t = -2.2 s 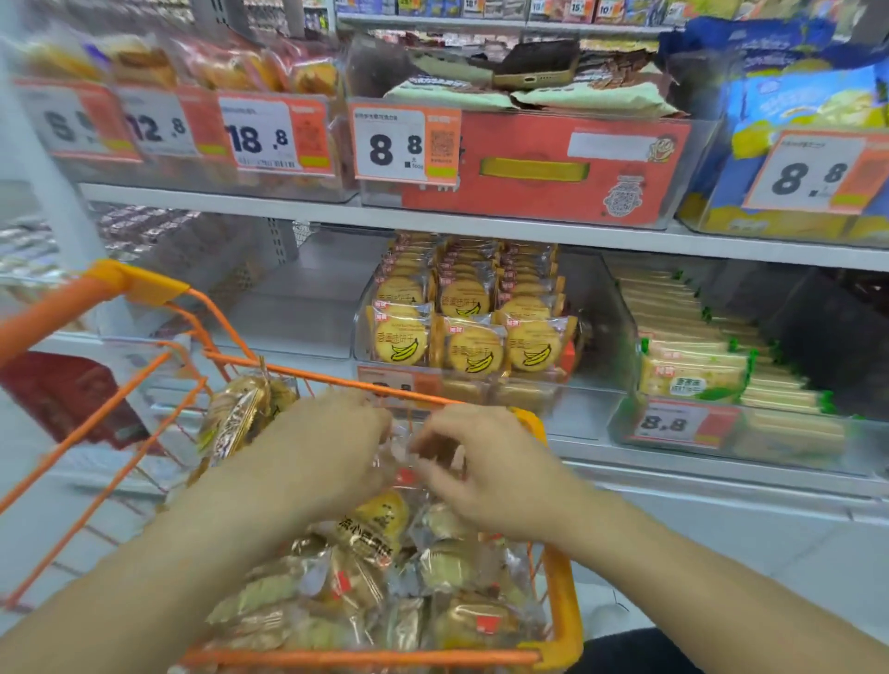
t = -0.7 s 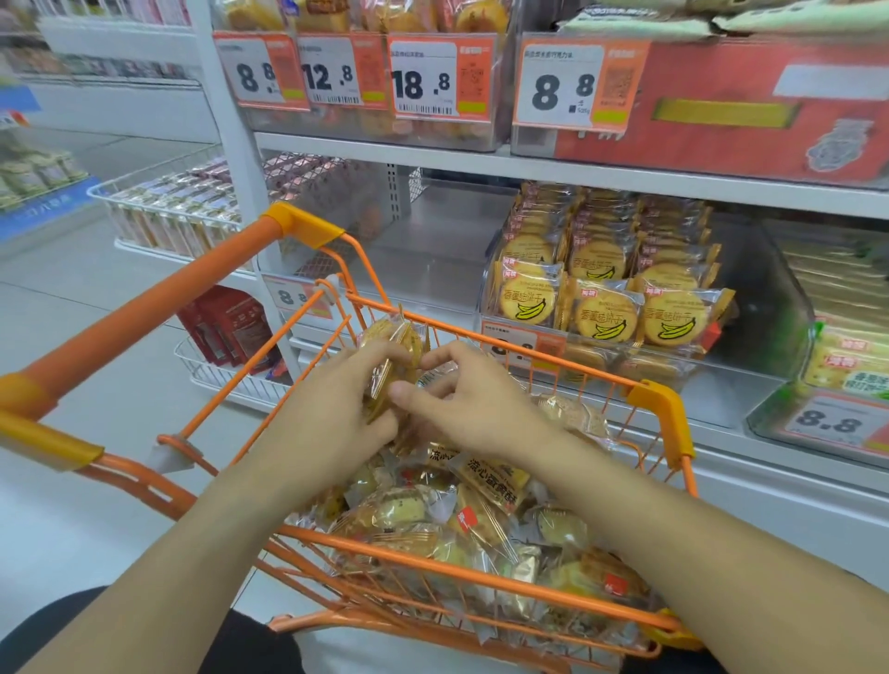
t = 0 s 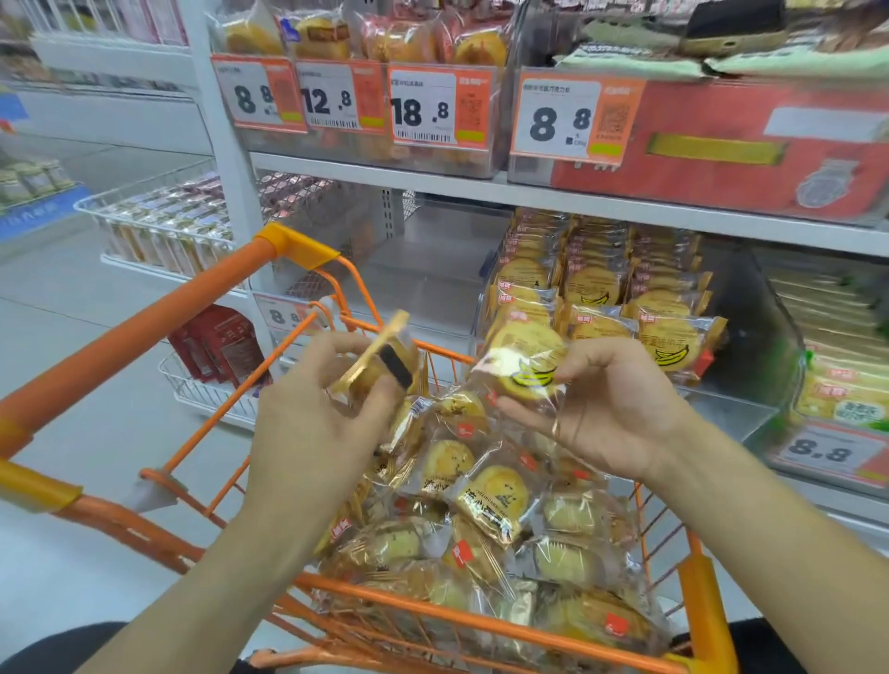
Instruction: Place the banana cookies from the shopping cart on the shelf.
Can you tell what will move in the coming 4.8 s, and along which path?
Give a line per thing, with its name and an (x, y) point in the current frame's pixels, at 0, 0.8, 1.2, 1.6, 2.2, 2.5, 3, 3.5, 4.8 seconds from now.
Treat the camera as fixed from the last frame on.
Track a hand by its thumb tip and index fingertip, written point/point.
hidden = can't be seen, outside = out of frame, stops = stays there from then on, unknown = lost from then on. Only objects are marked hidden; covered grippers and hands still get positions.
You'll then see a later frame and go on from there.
banana cookie packet: (378, 364) (469, 372) (518, 396) (649, 333) (745, 347) (733, 350) (732, 378) stops
banana cookie packet: (525, 357) (554, 352) (538, 374) (679, 291) (755, 340) (741, 344) (744, 375) (744, 384) (744, 384)
left hand: (393, 374)/(388, 352) (472, 387)/(450, 353) (503, 340)/(540, 356) (616, 274)/(608, 288) (659, 403)/(642, 359) (655, 380)/(648, 356) (661, 373)/(658, 360) (442, 437)/(425, 417) (366, 392)/(364, 377)
right hand: (549, 386)/(499, 350) (574, 383)/(555, 370) (535, 393)/(564, 373) (673, 312)/(714, 273) (731, 346)/(744, 326) (714, 354)/(736, 337) (767, 367)/(729, 339) (482, 445)/(466, 425) (455, 422)/(481, 371)

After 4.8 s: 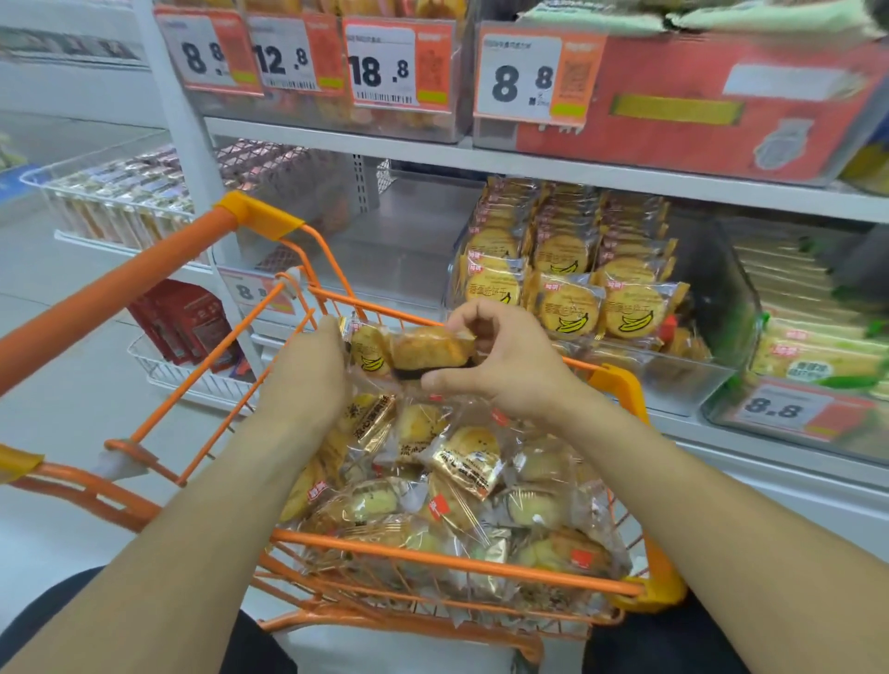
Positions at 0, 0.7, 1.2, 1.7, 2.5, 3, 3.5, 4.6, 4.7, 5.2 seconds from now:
banana cookie packet: (347, 354) (419, 339) (431, 377) (445, 421) (629, 334) (700, 332) (688, 327) hidden hidden hidden
banana cookie packet: (426, 350) (512, 310) (509, 346) (495, 419) (626, 309) (710, 326) (696, 324) hidden hidden hidden
left hand: (335, 364)/(331, 349) (398, 310)/(442, 329) unknown
right hand: (420, 389)/(445, 338) (499, 361)/(528, 311) (496, 383)/(511, 289) (488, 456)/(467, 355) (644, 283)/(632, 272) (691, 312)/(708, 308) (687, 304)/(712, 310) (670, 332)/(686, 338) (690, 338)/(679, 346) (664, 378)/(678, 377)

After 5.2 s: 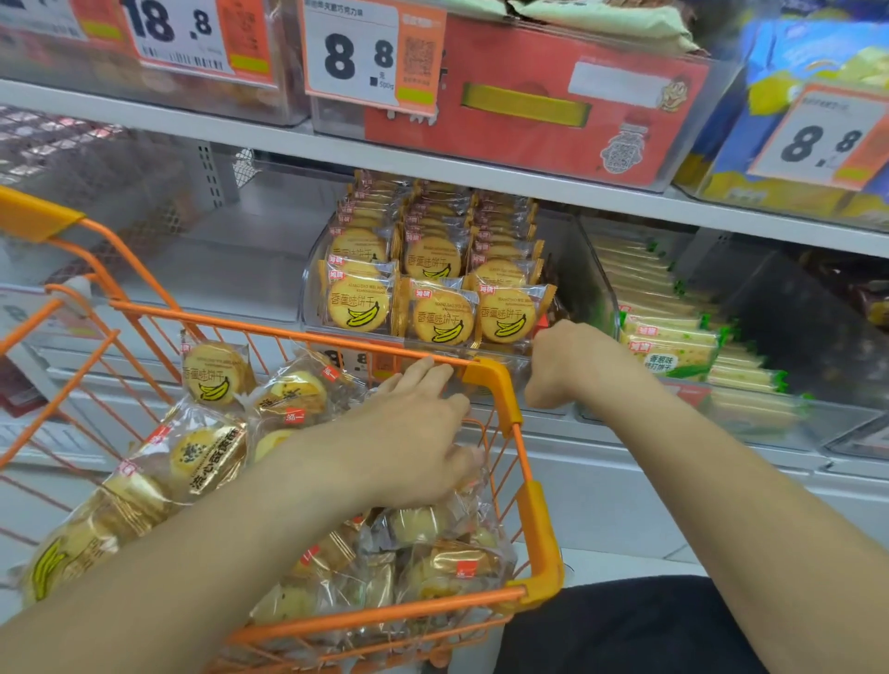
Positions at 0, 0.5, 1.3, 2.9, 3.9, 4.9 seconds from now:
banana cookie packet: hidden hidden (38, 604) (322, 415) (455, 295) (435, 245)
banana cookie packet: (215, 372) (215, 372) (215, 372) (352, 359) (511, 315) (524, 324)
left hand: (485, 440)/(466, 399) (368, 413)/(369, 380) (142, 552)/(129, 498) (325, 363)/(332, 376) (443, 297)/(430, 261) (415, 352)/(395, 268)
right hand: (539, 383)/(551, 381) (518, 331)/(522, 347) (269, 420)/(255, 393) (337, 357)/(347, 319) (535, 289)/(543, 248) (435, 263)/(436, 241)

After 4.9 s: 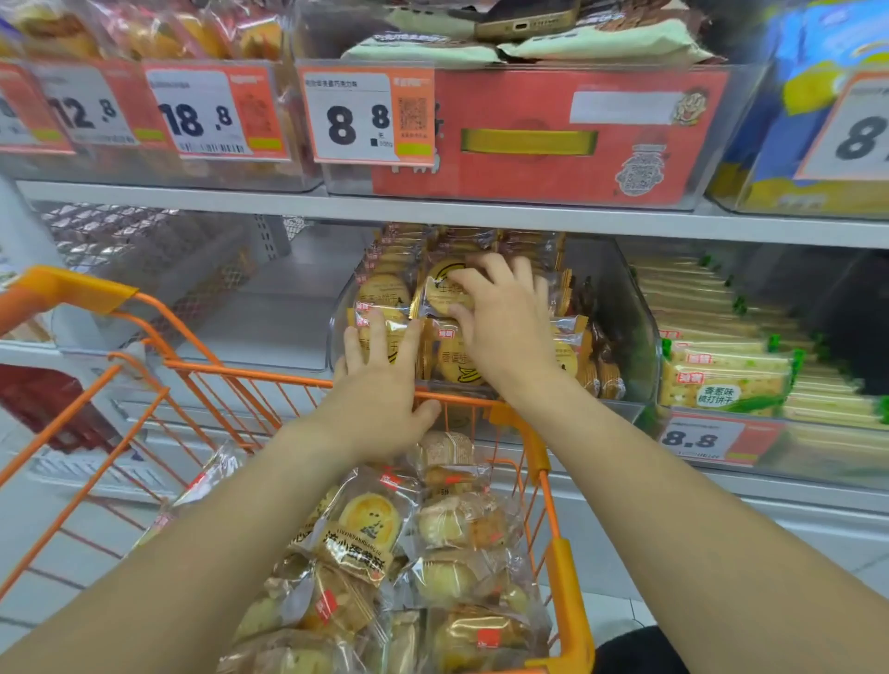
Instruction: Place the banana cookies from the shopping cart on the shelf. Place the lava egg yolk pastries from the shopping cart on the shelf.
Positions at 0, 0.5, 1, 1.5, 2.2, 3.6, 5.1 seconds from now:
banana cookie packet: hidden hidden hidden hidden (158, 586) (379, 286) (388, 287)
left hand: (439, 394)/(416, 310) (407, 333)/(396, 301) (440, 282)/(425, 273) (435, 282)/(420, 292) (244, 536)/(224, 479) (353, 285)/(350, 281) (288, 463)/(294, 456)
right hand: (455, 303)/(456, 280) (465, 287)/(464, 256) (472, 291)/(492, 267) (466, 305)/(475, 266) (259, 490)/(255, 489) (414, 301)/(411, 239) (308, 394)/(307, 393)

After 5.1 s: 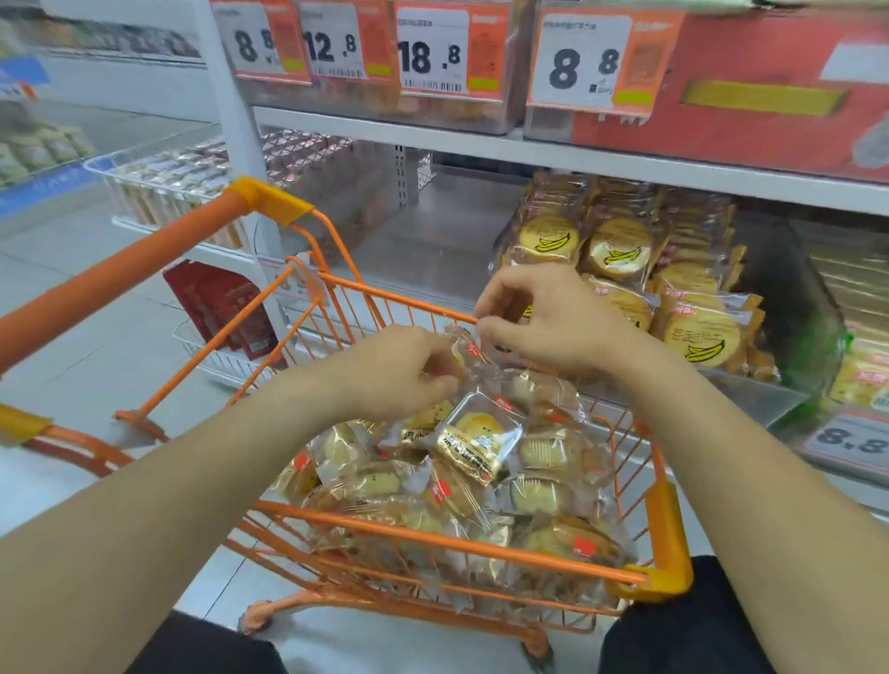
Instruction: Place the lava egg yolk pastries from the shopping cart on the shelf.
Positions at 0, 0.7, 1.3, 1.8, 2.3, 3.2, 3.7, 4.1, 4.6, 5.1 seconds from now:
lava egg yolk pastry packet: (478, 436) (432, 423) (378, 346) (389, 270) (389, 234) (378, 217) (328, 195) stops
lava egg yolk pastry packet: (428, 420) (428, 420) (428, 420) (428, 420) (428, 420) (428, 420) (428, 420) (262, 360) (235, 305) (245, 282)
lava egg yolk pastry packet: hidden hidden hidden (439, 396) (439, 396) (439, 396) (439, 396) (419, 382) (411, 355) (416, 310)
left hand: (456, 377)/(455, 373) (360, 420)/(353, 352) (392, 287)/(391, 307) (371, 246)/(379, 256) (325, 272)/(339, 274) (317, 262)/(344, 262) (277, 302)/(265, 279) (250, 332)/(253, 311) (241, 283)/(228, 263) (246, 241)/(258, 278)
right hand: (482, 321)/(482, 319) (415, 438)/(419, 383) (388, 343)/(400, 285) (385, 273)/(405, 250) (382, 224)/(395, 224) (376, 207)/(407, 208) (295, 241)/(295, 237) (315, 353)/(312, 313) (330, 305)/(328, 277) (352, 232)/(332, 234)

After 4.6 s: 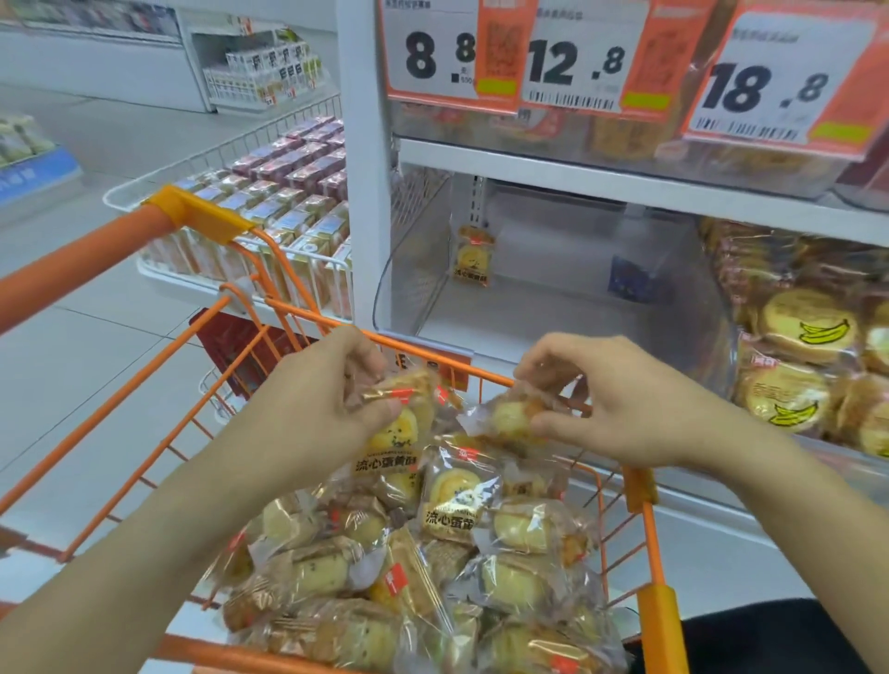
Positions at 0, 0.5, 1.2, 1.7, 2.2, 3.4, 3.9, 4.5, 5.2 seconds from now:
lava egg yolk pastry packet: (393, 428) (405, 400) (466, 438) (483, 405) (508, 320) (464, 285) (462, 287) (462, 287) hidden
lava egg yolk pastry packet: (515, 418) (532, 371) (460, 377) (474, 349) (532, 283) (472, 259) stops
lava egg yolk pastry packet: (457, 497) (457, 497) (457, 497) (457, 497) (457, 497) (457, 497) (457, 497) (448, 492) (477, 338)
lava egg yolk pastry packet: hidden hidden hidden hidden hidden hidden (420, 406) (415, 417) (451, 375)
left hand: (405, 400)/(387, 374) (411, 340)/(422, 387) (522, 447)/(488, 378) (513, 440)/(476, 310) (482, 374)/(448, 286) (478, 392)/(454, 324) (414, 381)/(410, 359) (430, 405)/(409, 391) (427, 312)/(468, 336)
right hand: (529, 424)/(519, 382) (555, 321)/(531, 327) (469, 339)/(476, 352) (474, 453)/(466, 318) (494, 349)/(516, 276) (442, 315)/(470, 298) (451, 353)/(464, 359) (465, 481)/(470, 452) (511, 298)/(508, 286)

